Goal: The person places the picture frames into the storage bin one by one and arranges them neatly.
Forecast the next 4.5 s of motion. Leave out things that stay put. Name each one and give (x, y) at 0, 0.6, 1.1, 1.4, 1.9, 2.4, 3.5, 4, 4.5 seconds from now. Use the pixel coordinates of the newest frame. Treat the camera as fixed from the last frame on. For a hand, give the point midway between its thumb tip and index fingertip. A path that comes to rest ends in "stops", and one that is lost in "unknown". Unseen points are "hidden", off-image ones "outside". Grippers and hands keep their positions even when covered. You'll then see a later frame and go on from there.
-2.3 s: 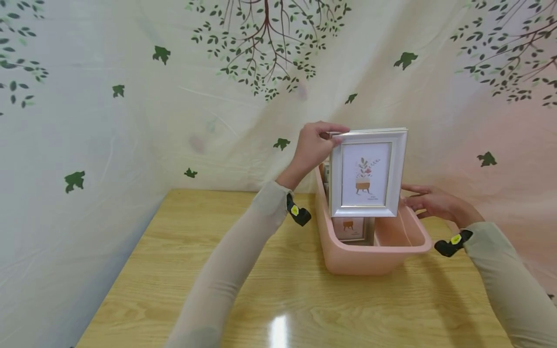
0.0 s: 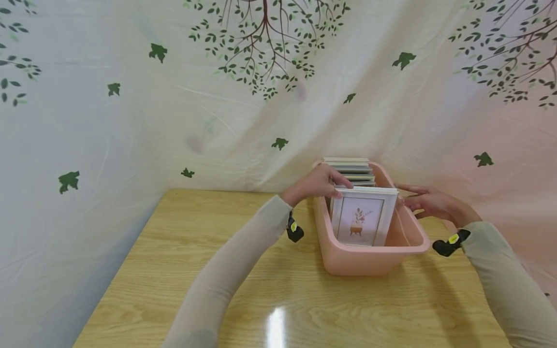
left hand: (347, 192) (347, 194) (346, 195) (345, 202) (344, 200) (341, 195) (340, 191) (330, 188) (312, 182)
right hand: (397, 192) (396, 192) (397, 193) (397, 193) (397, 192) (397, 192) (397, 192) (396, 194) (398, 180)

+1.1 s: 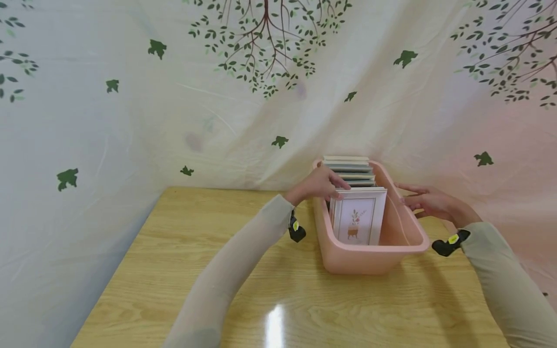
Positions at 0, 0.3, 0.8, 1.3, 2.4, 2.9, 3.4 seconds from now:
left hand: (346, 194) (346, 201) (344, 199) (342, 194) (340, 190) (331, 187) (313, 181)
right hand: (397, 192) (397, 192) (397, 192) (397, 192) (397, 192) (397, 193) (398, 179)

